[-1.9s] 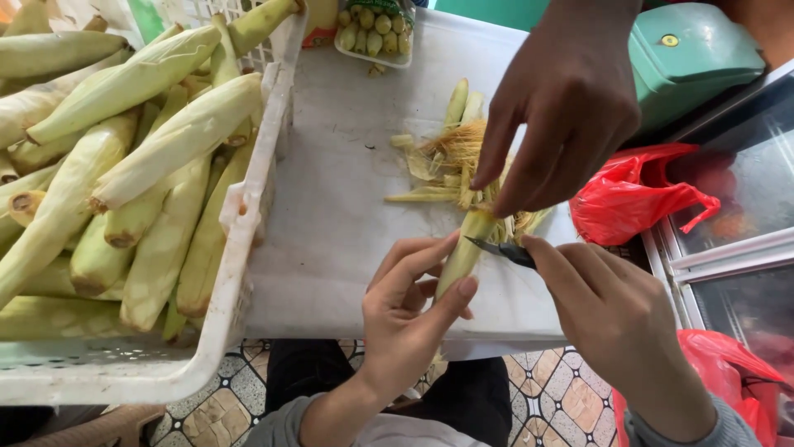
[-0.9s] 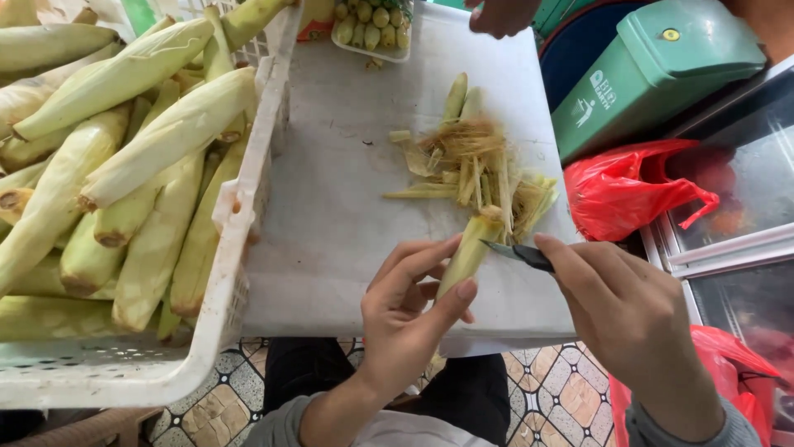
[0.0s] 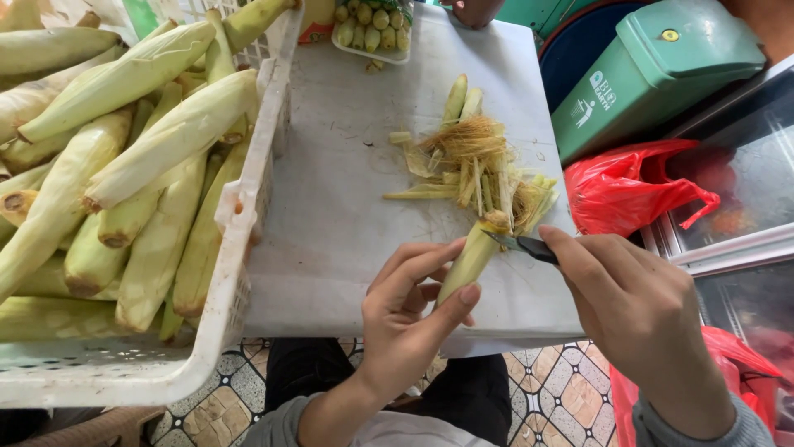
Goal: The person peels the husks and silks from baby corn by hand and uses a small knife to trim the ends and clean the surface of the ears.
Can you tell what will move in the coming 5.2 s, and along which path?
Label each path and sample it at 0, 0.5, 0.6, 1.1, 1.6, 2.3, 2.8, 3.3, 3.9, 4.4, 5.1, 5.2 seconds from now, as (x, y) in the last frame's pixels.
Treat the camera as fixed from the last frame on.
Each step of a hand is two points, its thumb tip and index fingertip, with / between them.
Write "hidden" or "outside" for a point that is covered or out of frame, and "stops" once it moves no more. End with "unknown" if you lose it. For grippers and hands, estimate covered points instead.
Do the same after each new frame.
baby corn ear: (466, 267) (467, 268) (467, 268) (411, 280) (390, 290) (379, 301) (375, 303) (378, 305) (385, 273) (381, 284) (366, 287) (366, 287)
black utility knife: (541, 250) (545, 249) (545, 249) (480, 281) (442, 298) (437, 294) (434, 295) (434, 298) (435, 297) (487, 271) (433, 291) (434, 291)
left hand: (474, 292)/(462, 245) (475, 292)/(463, 245) (473, 291)/(463, 246) (421, 291)/(426, 260) (386, 305)/(401, 282) (406, 283)/(413, 262) (405, 285)/(413, 268) (408, 287)/(416, 272) (399, 271)/(402, 251) (408, 284)/(411, 262) (410, 278)/(413, 265) (410, 277)/(413, 264)
right hand: (570, 252)/(548, 229) (576, 250)/(556, 229) (576, 251)/(554, 228) (482, 301)/(482, 277) (443, 315)/(448, 303) (442, 318)/(440, 270) (442, 321)/(436, 275) (453, 325)/(438, 277) (454, 329)/(439, 276) (487, 285)/(484, 247) (436, 311)/(434, 272) (437, 315)/(436, 274)

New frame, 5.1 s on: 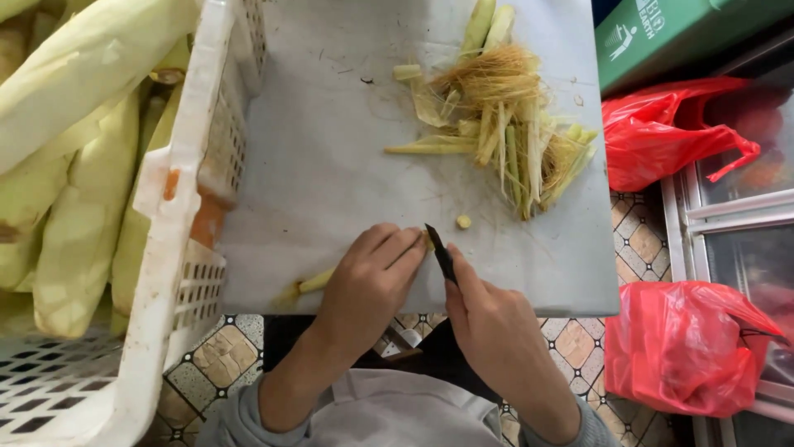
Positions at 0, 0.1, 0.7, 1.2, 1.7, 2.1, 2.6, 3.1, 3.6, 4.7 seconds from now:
baby corn ear: (370, 264) (369, 264) (371, 263) (379, 261) (377, 259) (371, 253) (388, 273) (397, 294) (451, 263) (472, 286)
black utility knife: (447, 267) (447, 266) (443, 267) (445, 269) (448, 273) (449, 273) (512, 233) (480, 236) (499, 268) (568, 308)
corn stem stub: hidden hidden hidden (443, 242) (443, 242) (452, 244) (521, 251) stops
left hand: (421, 255)/(426, 240) (421, 254)/(426, 239) (420, 254)/(430, 238) (424, 253)/(435, 239) (415, 246)/(435, 239) (415, 241)/(426, 231) (415, 268)/(432, 249) (412, 276)/(420, 249) (468, 242)/(460, 195) (475, 280)/(496, 220)
right hand: (448, 290)/(448, 244) (450, 293)/(450, 246) (452, 299)/(447, 255) (453, 304)/(455, 248) (462, 307)/(458, 254) (465, 308)/(459, 248) (509, 253)/(504, 227) (480, 189)/(439, 188) (433, 288)/(436, 273) (574, 313)/(571, 283)

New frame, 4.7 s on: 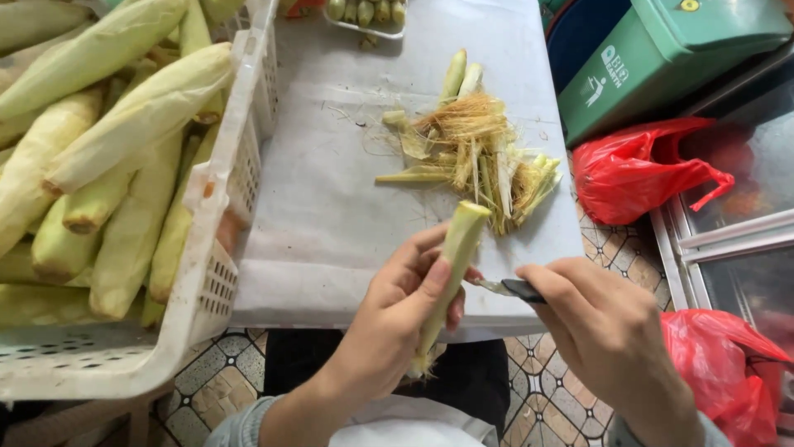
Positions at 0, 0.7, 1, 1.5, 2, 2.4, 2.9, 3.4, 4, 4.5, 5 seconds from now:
baby corn ear: (448, 276) (481, 289) (480, 292) (483, 292) (482, 301) (484, 307) (480, 320) (477, 319) (483, 314) (485, 324) (487, 327)
black utility knife: (527, 292) (554, 301) (557, 307) (551, 306) (548, 308) (551, 317) (553, 327) (551, 325) (553, 326) (557, 339) (563, 344)
left hand: (447, 266)/(466, 224) (474, 306)/(490, 267) (471, 314)/(483, 271) (474, 314)/(486, 271) (487, 320)/(491, 278) (487, 328)/(501, 291) (490, 346)/(489, 286) (480, 324)/(487, 300) (483, 329)/(497, 300) (480, 332)/(504, 318) (481, 334)/(507, 333)
right hand: (532, 296)/(527, 270) (564, 298)/(558, 273) (577, 298)/(562, 276) (567, 303)/(555, 281) (561, 301)/(551, 282) (569, 312)/(557, 290) (570, 321)/(558, 298) (573, 318)/(558, 295) (577, 325)/(559, 297) (576, 335)/(563, 303) (577, 333)/(572, 307)

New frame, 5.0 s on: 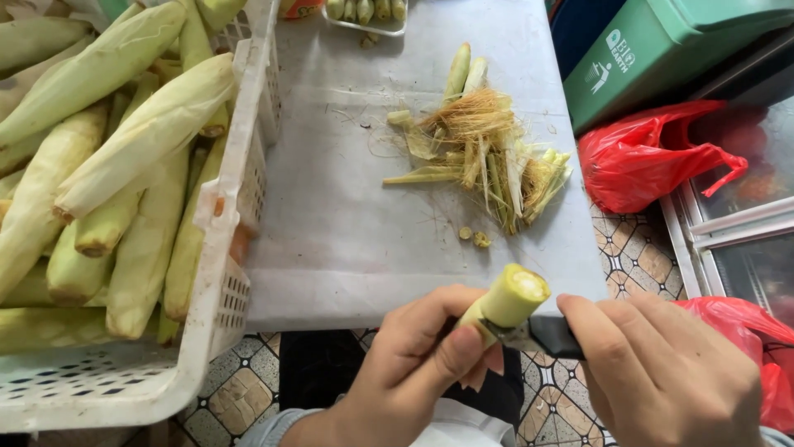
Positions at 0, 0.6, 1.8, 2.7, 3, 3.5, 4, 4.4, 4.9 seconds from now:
baby corn ear: (481, 323) (478, 315) (485, 338) (484, 369) (446, 281) (448, 218) (448, 221) (450, 221) (440, 213)
black utility knife: (561, 338) (551, 321) (567, 357) (573, 367) (615, 277) (488, 246) (484, 248) (484, 251) (469, 266)
left hand: (474, 331)/(503, 328) (474, 316)/(488, 300) (480, 351)/(502, 334) (477, 347)/(518, 360) (433, 247)/(486, 259) (434, 195)/(472, 191) (440, 200)/(474, 196) (439, 201)/(473, 199) (428, 194)/(464, 197)
right hand: (574, 327)/(569, 300) (580, 316)/(564, 288) (584, 332)/(573, 314) (594, 345)/(565, 320) (603, 279)/(587, 262) (477, 262)/(484, 286) (476, 266)/(490, 289) (477, 268)/(492, 297) (465, 284)/(481, 305)

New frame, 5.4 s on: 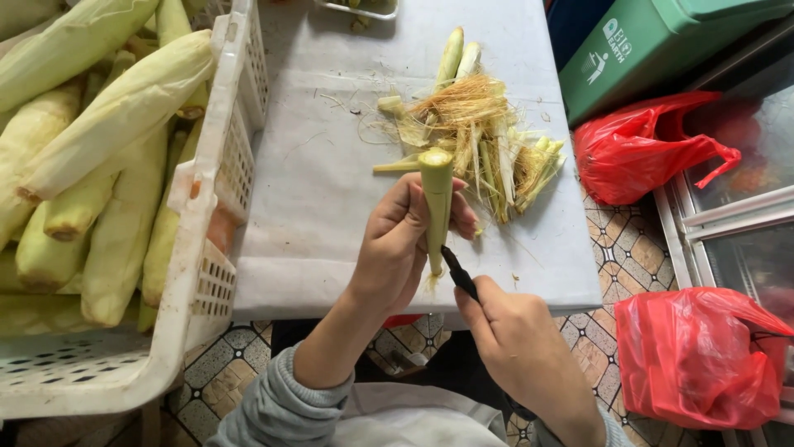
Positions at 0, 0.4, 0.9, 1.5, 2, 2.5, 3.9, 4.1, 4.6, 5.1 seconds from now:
baby corn ear: (437, 206) (430, 200) (429, 205) (475, 244) (488, 240) (481, 205) (485, 99) (466, 86) (466, 108) (504, 121)
black utility knife: (464, 282) (459, 290) (463, 295) (536, 246) (552, 241) (528, 223) (546, 124) (549, 132) (559, 129) (570, 100)
pale green corn husk: hidden hidden hidden hidden (498, 247) (509, 204) (515, 153) (521, 165) (494, 189) (494, 189)
left hand: (421, 192)/(459, 189) (412, 185)/(451, 182) (411, 188)/(450, 186) (460, 223)/(465, 227) (485, 237)/(487, 202) (504, 220)/(488, 185) (494, 69)/(494, 58) (472, 62)/(474, 51) (463, 116)/(473, 86) (506, 148)/(492, 151)
right hand: (460, 298)/(472, 314) (455, 303)/(469, 319) (461, 310)/(479, 322) (478, 258)/(493, 230) (512, 224)/(509, 223) (497, 205)/(499, 207) (496, 115)/(510, 100) (499, 132)/(512, 111) (518, 125)/(527, 103) (530, 86)/(534, 81)

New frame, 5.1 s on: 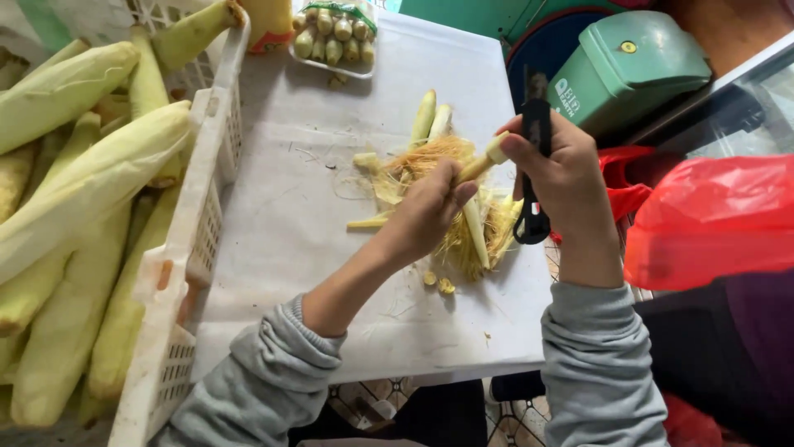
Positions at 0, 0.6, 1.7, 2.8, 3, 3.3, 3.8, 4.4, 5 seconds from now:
baby corn ear: (476, 166) (489, 168) (524, 164) (522, 184) (523, 190) (516, 191) (509, 143) (461, 155) (475, 168)
black utility knife: (535, 151) (551, 152) (577, 161) (576, 176) (577, 180) (565, 175) (550, 150) (503, 168) (522, 170)
left hand: (478, 190)/(465, 192) (477, 188)/(458, 203) (472, 193)/(464, 207) (476, 207)/(466, 217) (483, 217)/(476, 227) (476, 210)/(456, 216) (445, 198)/(445, 193) (440, 169)/(436, 163) (447, 181)/(432, 166)
right hand: (500, 138)/(503, 133) (519, 134)/(519, 126) (533, 164)/(544, 144) (523, 183)/(534, 164) (527, 193)/(534, 171) (516, 196)/(522, 173) (514, 148)/(524, 133) (473, 157)/(481, 145) (479, 172)/(492, 159)

